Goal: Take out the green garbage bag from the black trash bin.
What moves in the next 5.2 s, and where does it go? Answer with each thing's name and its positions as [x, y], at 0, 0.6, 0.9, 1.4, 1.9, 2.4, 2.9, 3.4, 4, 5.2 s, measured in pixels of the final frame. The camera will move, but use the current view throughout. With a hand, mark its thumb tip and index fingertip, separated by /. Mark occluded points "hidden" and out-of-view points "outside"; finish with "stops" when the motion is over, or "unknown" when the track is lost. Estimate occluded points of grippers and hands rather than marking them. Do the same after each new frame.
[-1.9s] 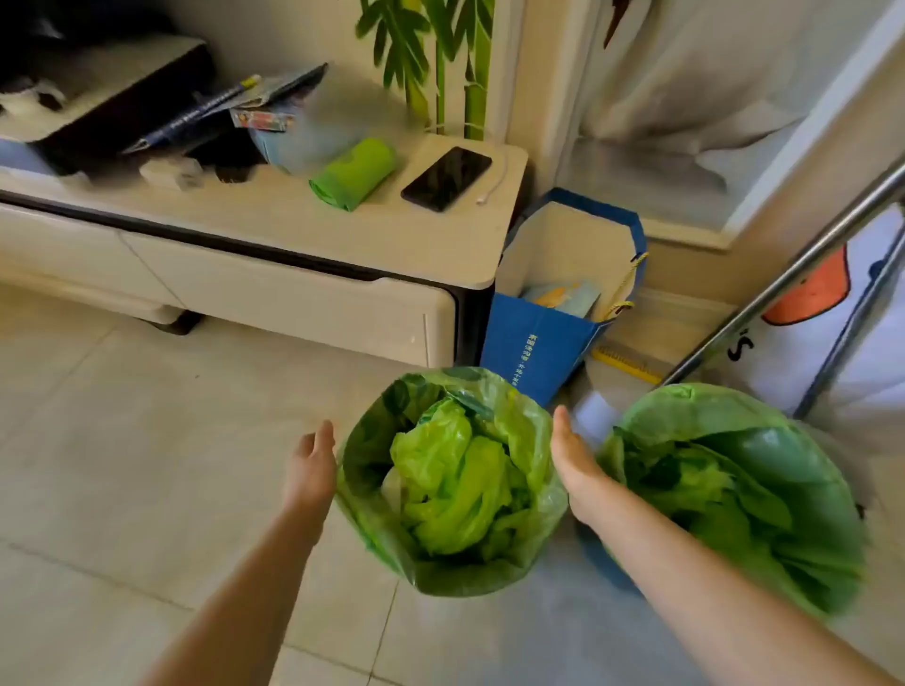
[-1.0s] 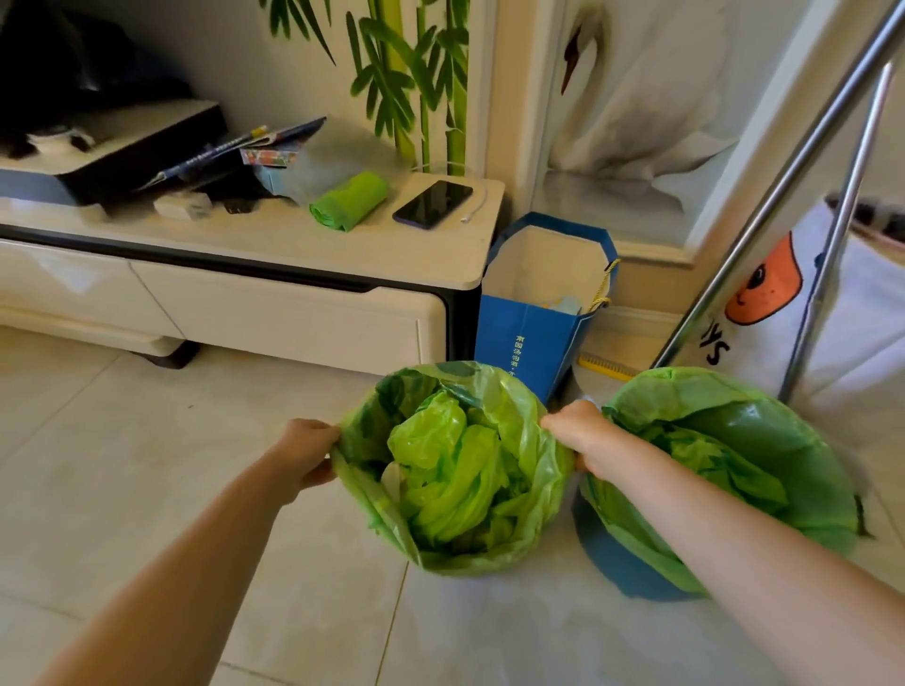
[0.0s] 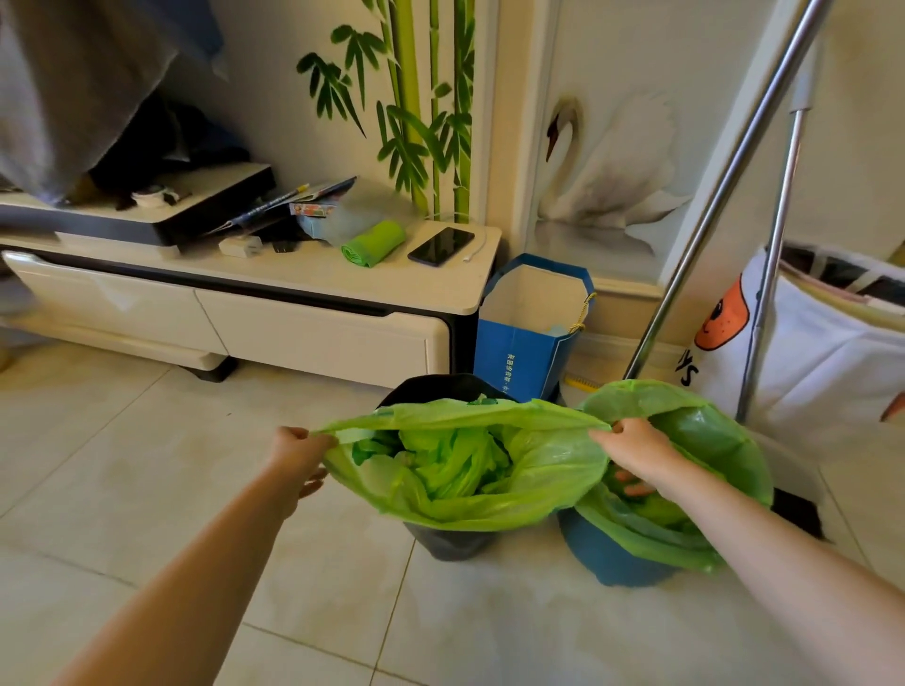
green drawstring garbage bag: [460, 464] [465, 434] [472, 406] [468, 352] [489, 412] [463, 671] [447, 617] [449, 618] [489, 613] [489, 613]
left hand: [332, 442]/[313, 440] [353, 391]/[371, 383] [361, 345]/[377, 345] [329, 250]/[348, 241] [270, 145]/[297, 135] [299, 430]/[320, 436] [310, 528]/[337, 521] [327, 545]/[311, 547] [359, 531]/[369, 536] [469, 480]/[475, 471]
right hand: [593, 434]/[607, 449] [575, 370]/[553, 359] [587, 315]/[567, 293] [631, 220]/[605, 189] [826, 43]/[844, 20] [707, 491]/[701, 528] [619, 596]/[612, 625] [590, 560]/[621, 579] [570, 577]/[558, 544] [606, 581]/[596, 575]

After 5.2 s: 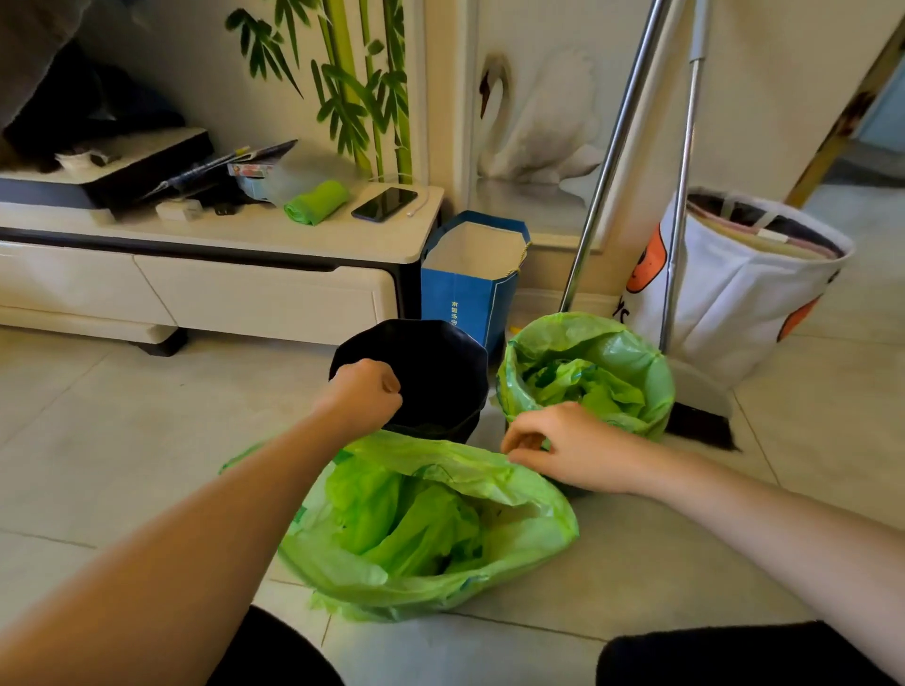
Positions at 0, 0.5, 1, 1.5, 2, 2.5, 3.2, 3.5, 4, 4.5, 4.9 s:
green drawstring garbage bag: [587, 376] [587, 376] [582, 380] [591, 366] [595, 360] [589, 367] [603, 329] [641, 290] [784, 294] [837, 542] [691, 556]
left hand: [391, 396]/[399, 391] [487, 390]/[489, 398] [501, 389]/[499, 403] [506, 357]/[507, 356] [466, 317]/[472, 322] [492, 352]/[480, 363] [470, 265]/[483, 264] [482, 186]/[497, 185] [545, 77]/[570, 70] [618, 282]/[639, 289] [512, 421]/[513, 431]
right hand: [504, 454]/[499, 454] [661, 395]/[663, 411] [671, 391]/[653, 410] [678, 361]/[664, 357] [726, 368]/[720, 379] [675, 388]/[687, 391] [759, 262]/[735, 261] [836, 176]/[809, 174] outside outside [814, 446]/[797, 459]

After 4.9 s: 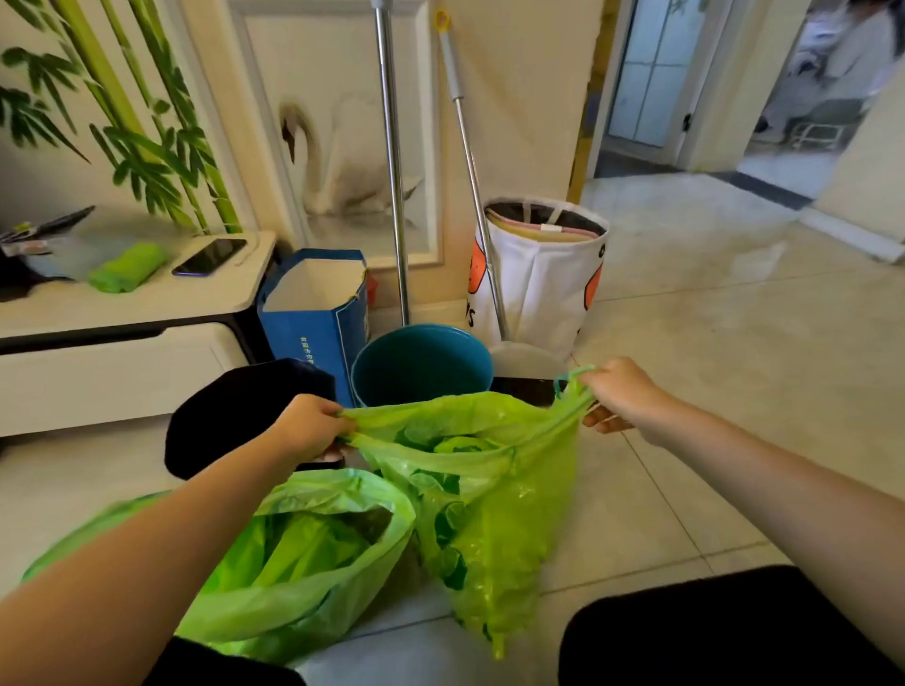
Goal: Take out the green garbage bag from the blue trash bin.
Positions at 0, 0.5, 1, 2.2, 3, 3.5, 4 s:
green drawstring garbage bag: [488, 495] [486, 536] [488, 539] [479, 519] [471, 528] [468, 525] [460, 535]
left hand: [351, 429]/[351, 437] [344, 443]/[339, 455] [343, 432]/[340, 446] [338, 407]/[337, 418] [369, 305]/[376, 321] [378, 287]/[384, 297] [411, 316]/[421, 313]
right hand: [578, 384]/[573, 397] [574, 425]/[576, 436] [557, 462]/[565, 461] [567, 417]/[570, 420] [548, 297]/[543, 297] [536, 270]/[521, 264] [497, 310]/[488, 304]

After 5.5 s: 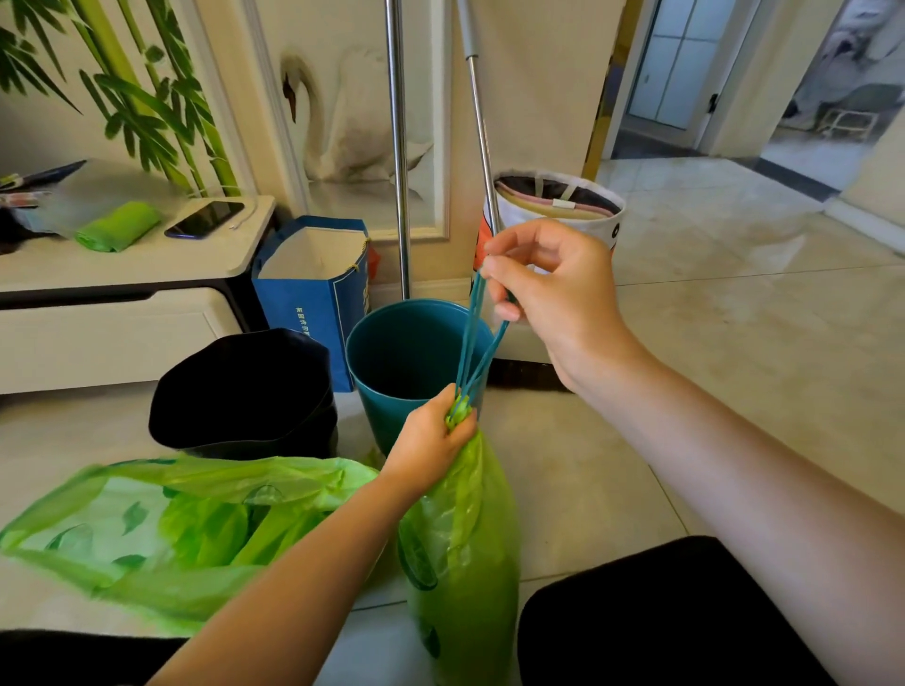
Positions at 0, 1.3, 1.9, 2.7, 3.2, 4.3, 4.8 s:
green drawstring garbage bag: [462, 552] [422, 538] [419, 549] [432, 556] [426, 546] [426, 558] [415, 556]
left hand: [478, 413]/[470, 420] [424, 383]/[433, 394] [431, 400]/[436, 417] [448, 406]/[440, 430] [421, 382]/[438, 385] [411, 416]/[394, 408] [408, 412]/[403, 402]
right hand: [494, 267]/[487, 256] [494, 255]/[493, 244] [479, 261]/[472, 250] [480, 294]/[486, 280] [449, 378]/[456, 399] [425, 414]/[419, 412] [422, 417]/[415, 411]

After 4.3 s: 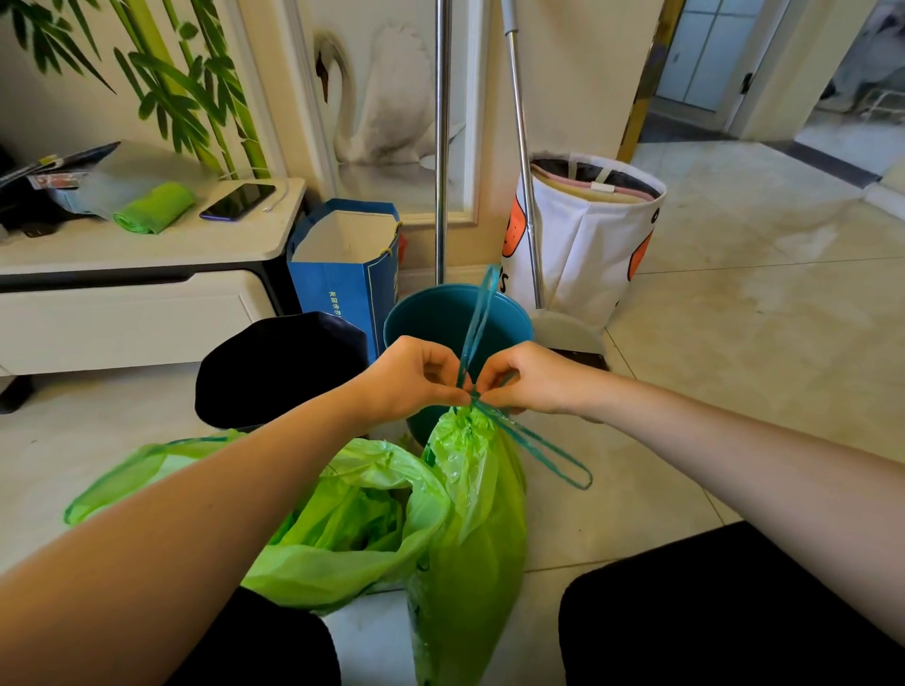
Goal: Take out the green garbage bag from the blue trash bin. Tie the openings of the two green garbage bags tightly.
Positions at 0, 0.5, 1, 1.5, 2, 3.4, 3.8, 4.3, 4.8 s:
green drawstring garbage bag: [332, 523] [332, 523] [332, 523] [332, 523] [332, 523] [332, 523] [332, 523] [274, 532] [262, 543]
green drawstring garbage bag: [471, 542] [460, 540] [460, 539] [465, 535] [465, 534] [434, 560] stops
left hand: [465, 401]/[448, 392] [462, 396]/[459, 386] [468, 391]/[455, 380] [474, 389]/[468, 382] [475, 386]/[469, 383] [391, 434]/[396, 435] [229, 439]/[238, 436] [140, 474]/[149, 443] [183, 456]/[198, 444]
right hand: [479, 399]/[474, 396] [476, 401]/[468, 396] [474, 396]/[468, 393] [490, 371]/[487, 379] [478, 365]/[482, 371] [522, 399]/[523, 400] [403, 413]/[404, 410] [336, 466]/[330, 462] [380, 601]/[357, 566]

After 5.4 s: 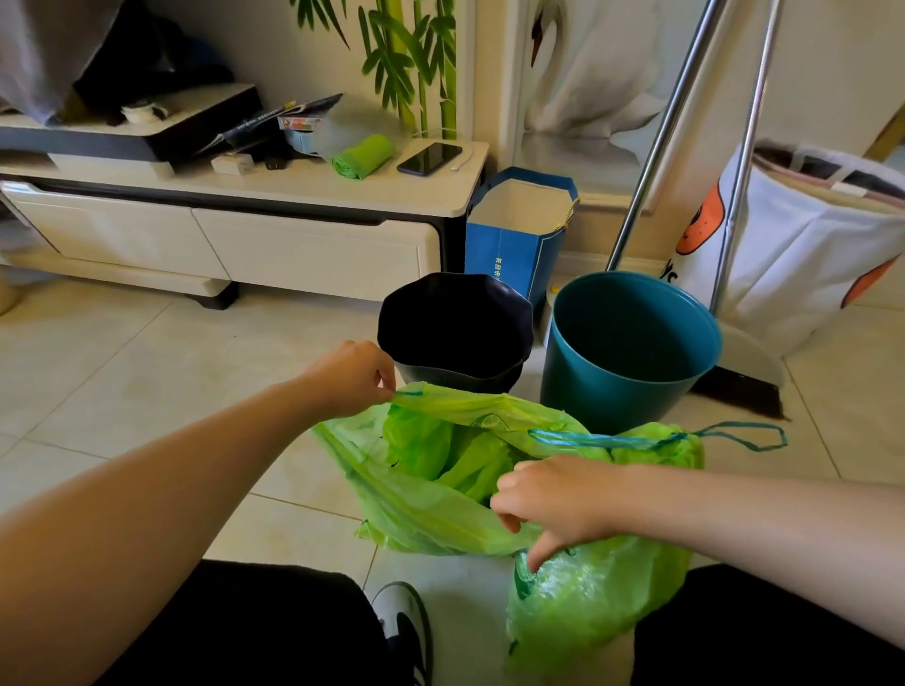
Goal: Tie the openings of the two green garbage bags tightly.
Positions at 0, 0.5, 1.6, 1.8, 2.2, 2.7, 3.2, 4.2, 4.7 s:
green drawstring garbage bag: [438, 471] [436, 451] [451, 442] [455, 444] [460, 454] [461, 460] [480, 459] [474, 462] [465, 458]
left hand: [391, 388]/[393, 390] [414, 346]/[406, 348] [419, 188]/[413, 193] [417, 190]/[413, 193] [464, 231]/[469, 229] [506, 360]/[499, 299] [494, 371]/[494, 373] [506, 353]/[505, 365] [461, 335]/[463, 356]
right hand: [526, 567]/[515, 525] [498, 441]/[495, 442] [487, 224]/[462, 222] [499, 228]/[469, 212] [492, 241]/[480, 218] [488, 240]/[483, 237] [529, 209]/[519, 207] [562, 210]/[549, 207] [541, 242]/[539, 243]

